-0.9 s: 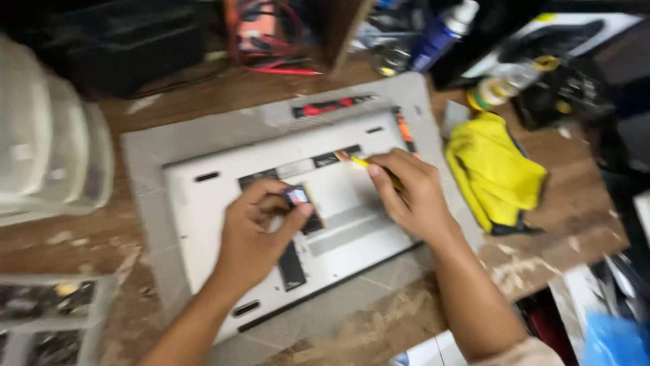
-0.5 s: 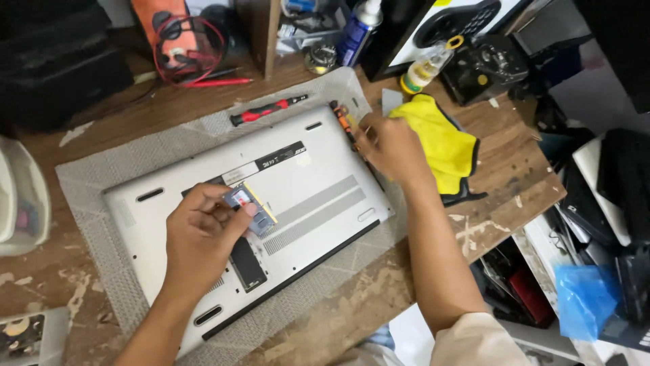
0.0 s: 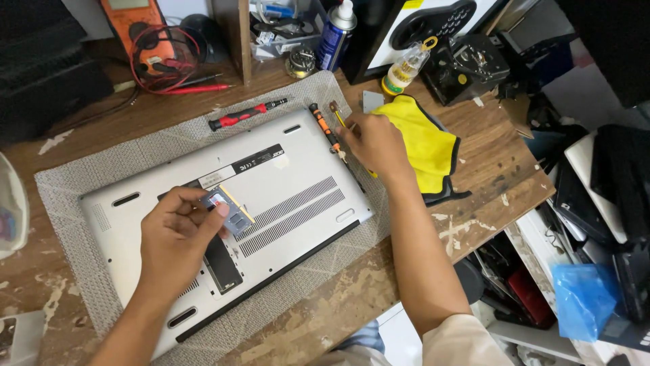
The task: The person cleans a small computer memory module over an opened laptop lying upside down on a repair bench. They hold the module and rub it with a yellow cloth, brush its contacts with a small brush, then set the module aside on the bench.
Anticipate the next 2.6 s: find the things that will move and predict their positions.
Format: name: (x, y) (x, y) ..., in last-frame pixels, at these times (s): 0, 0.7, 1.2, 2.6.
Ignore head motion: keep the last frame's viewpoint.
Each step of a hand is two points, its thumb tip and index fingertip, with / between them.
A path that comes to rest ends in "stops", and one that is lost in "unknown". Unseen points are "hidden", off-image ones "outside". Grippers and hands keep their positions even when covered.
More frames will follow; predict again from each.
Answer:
laptop memory module: (230, 211) (239, 213) (253, 202) (452, 120)
left hand: (223, 211)/(215, 200) (234, 214)/(226, 205) (243, 219)/(238, 206) (255, 227)/(257, 219)
right hand: (341, 133)/(345, 132) (310, 154)/(302, 140) (259, 212)/(256, 203) (461, 119)/(458, 120)

